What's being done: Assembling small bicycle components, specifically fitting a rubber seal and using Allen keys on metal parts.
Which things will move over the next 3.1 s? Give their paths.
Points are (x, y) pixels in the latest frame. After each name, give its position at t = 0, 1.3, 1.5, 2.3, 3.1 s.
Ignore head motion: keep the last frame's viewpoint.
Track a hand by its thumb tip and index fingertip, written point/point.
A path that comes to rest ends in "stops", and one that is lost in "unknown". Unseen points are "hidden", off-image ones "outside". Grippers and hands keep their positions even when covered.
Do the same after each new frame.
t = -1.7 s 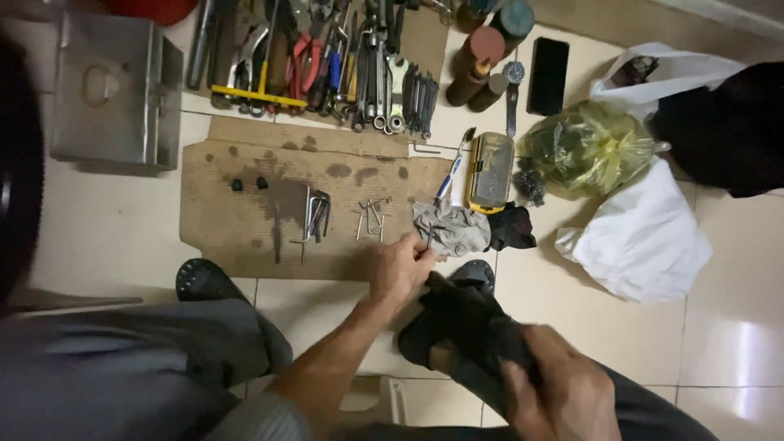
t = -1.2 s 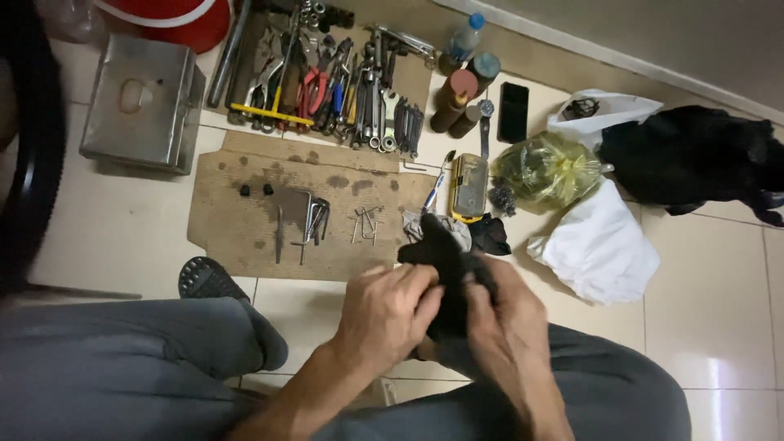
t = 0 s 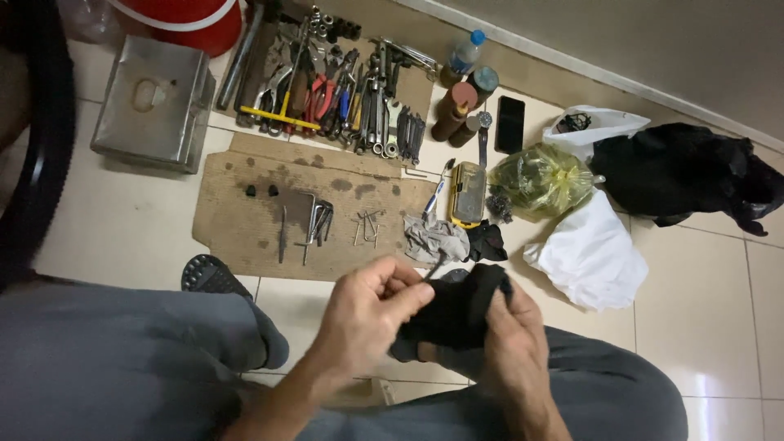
black work glove used as a rag: (456, 309) (407, 331) (407, 332) (414, 329) (415, 332)
dark Allen key: (434, 268) (415, 282) (411, 284) (415, 286) hidden
left hand: (428, 294)/(426, 298) (411, 282)/(416, 283) (399, 282)/(404, 281) (414, 282)/(419, 278) (418, 293)/(424, 296)
right hand: (483, 278)/(461, 272) (425, 302)/(428, 320) (429, 321)/(421, 333) (434, 297)/(440, 308) (434, 299)/(453, 310)

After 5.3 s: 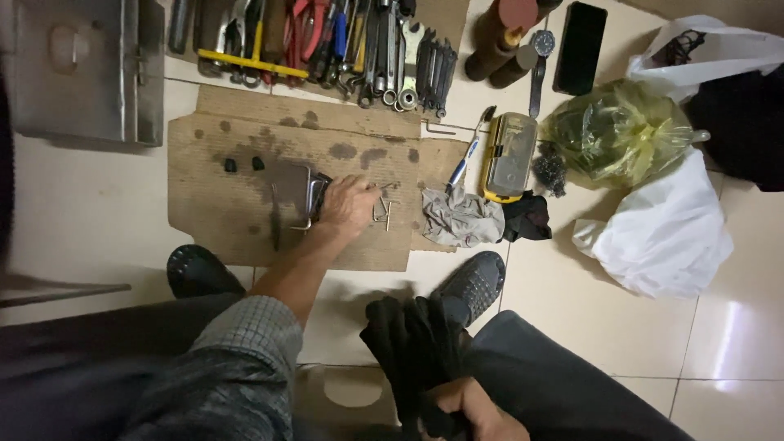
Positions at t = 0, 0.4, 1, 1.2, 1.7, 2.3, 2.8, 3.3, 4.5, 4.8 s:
black work glove used as a rag: hidden (415, 352) (449, 342) (481, 340) (503, 373) (494, 401) (495, 397) outside (492, 424) (479, 422)
small silver Allen key: hidden hidden (426, 195) (463, 196) (539, 337) (523, 394) outside hidden (462, 388) outside
left hand: (365, 204)/(374, 197) (378, 205)/(386, 192) (422, 204)/(420, 200) (461, 213)/(469, 197) (495, 396)/(499, 379) outside outside outside/(493, 416) (458, 437)/(463, 436) outside

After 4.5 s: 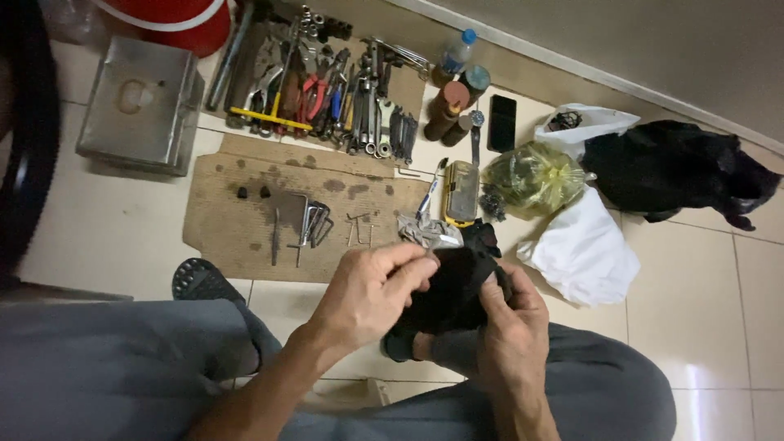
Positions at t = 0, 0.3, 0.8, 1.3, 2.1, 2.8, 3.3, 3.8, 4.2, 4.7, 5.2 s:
black work glove used as a rag: (456, 292) (447, 291) (460, 313) (468, 301) (412, 288) (412, 268) (413, 271) (421, 271) (429, 298) (438, 320) (424, 335)
small silver Allen key: (434, 246) (448, 283) (454, 276) (448, 272) hidden hidden hidden (333, 231) stops
silver Allen key: (358, 229) (358, 229) (358, 229) (358, 229) (358, 229) (358, 229) (366, 224) (377, 217) (391, 208) (426, 274) (417, 269)
left hand: (433, 266)/(437, 279) (444, 290)/(433, 302) (445, 282)/(449, 289) (439, 280)/(443, 292) (330, 228)/(325, 236) (363, 229)/(352, 239) (366, 230)/(362, 243) (370, 250)/(368, 250) (394, 230)/(391, 226) (417, 294)/(423, 291) (411, 286)/(415, 286)
right hand: (484, 275)/(478, 269) (469, 285)/(463, 287) (481, 282)/(483, 275) (499, 271)/(498, 268) (423, 328)/(420, 313) (407, 302)/(406, 302) (411, 307)/(406, 302) (437, 289)/(431, 283) (460, 320)/(452, 298) (455, 305)/(447, 291) (461, 299)/(424, 287)

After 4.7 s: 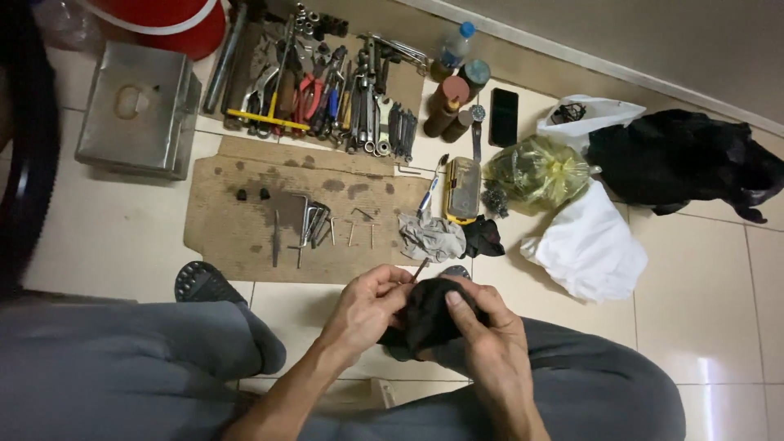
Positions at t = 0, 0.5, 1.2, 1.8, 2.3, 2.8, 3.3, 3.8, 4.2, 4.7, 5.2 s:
black work glove used as a rag: (431, 314) (417, 328) (387, 339) (448, 312) (442, 310) (442, 308) (437, 309) (439, 309) (437, 307) (444, 305) (458, 295)
silver Allen key: (420, 268) (411, 264) (384, 255) (406, 259) (410, 275) (414, 292) (419, 310) hidden hidden hidden (432, 277)
left hand: (411, 288)/(418, 285) (405, 280)/(409, 280) (383, 271)/(386, 270) (399, 275)/(402, 271) (423, 303)/(423, 318) (422, 291)/(415, 296) (419, 298)/(412, 310) (421, 291)/(411, 304) (416, 284)/(407, 296) (411, 286)/(405, 300) (420, 286)/(419, 307)
right hand: (447, 298)/(440, 285) (453, 292)/(418, 281) (397, 342)/(392, 320) (414, 317)/(425, 307) (429, 309)/(438, 315) (433, 298)/(442, 301) (434, 302)/(438, 303) (441, 299)/(446, 296) (437, 298)/(444, 301) (435, 294)/(440, 293) (436, 286)/(439, 282)

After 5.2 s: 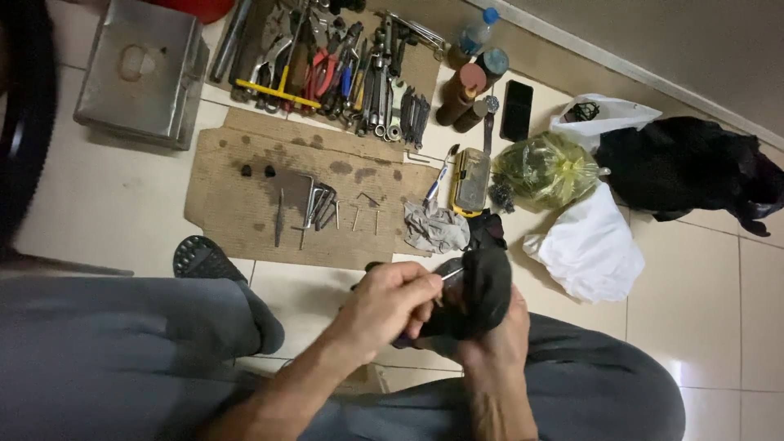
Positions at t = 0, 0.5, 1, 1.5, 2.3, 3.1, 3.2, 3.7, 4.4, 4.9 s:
black work glove used as a rag: (475, 294) (453, 299) (421, 317) (436, 312) (456, 307) (463, 302) (459, 303) (469, 286) (458, 288) (392, 345)
silver Allen key: (451, 274) (444, 268) (437, 262) (430, 255) (447, 276) (450, 269) (451, 259) (454, 277) hidden hidden
left hand: (439, 283)/(437, 304) (433, 274)/(434, 292) (434, 274)/(438, 271) (406, 249)/(414, 251) (423, 281)/(433, 286) (434, 283)/(439, 273) (434, 274)/(440, 264) (432, 273)/(440, 278) (372, 265)/(375, 260) (336, 219)/(334, 227)
right hand: (453, 283)/(457, 279) (431, 291)/(432, 283) (417, 301)/(412, 297) (437, 292)/(438, 287) (447, 295)/(445, 279) (457, 280)/(453, 276) (452, 283)/(449, 280) (461, 271)/(458, 273) (467, 284)/(470, 284) (397, 335)/(398, 326)

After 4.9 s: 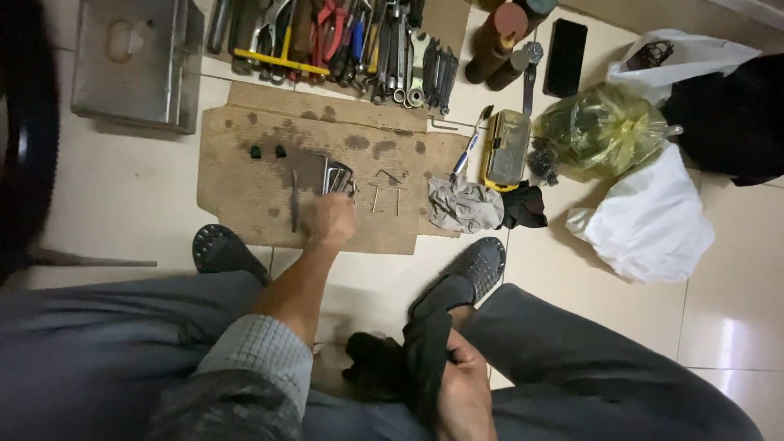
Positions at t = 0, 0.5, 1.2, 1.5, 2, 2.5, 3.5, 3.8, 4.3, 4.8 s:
black work glove used as a rag: (410, 361) (410, 317) (420, 312) (440, 301) (455, 314) (458, 344) (492, 329) (485, 351) (478, 373) (451, 344)
thin silver Allen key: (375, 198) (375, 198) (389, 189) (430, 177) (437, 285) (440, 290) (448, 305) (459, 323) (456, 346) hidden
left hand: (352, 206)/(350, 215) (360, 197)/(352, 198) (385, 198)/(382, 199) (419, 192)/(422, 188) (433, 292)/(441, 283) (438, 316)/(444, 331) (435, 331)/(435, 343) (431, 336)/(435, 345) (447, 358)/(457, 348) (423, 328)/(438, 312)
right hand: (416, 350)/(417, 340) (398, 317)/(399, 301) (431, 304)/(426, 292) (452, 291)/(448, 281) (444, 301)/(452, 301) (448, 326)/(453, 333) (487, 316)/(491, 316) (486, 344)/(484, 346) (484, 357)/(476, 346) (441, 330)/(452, 323)

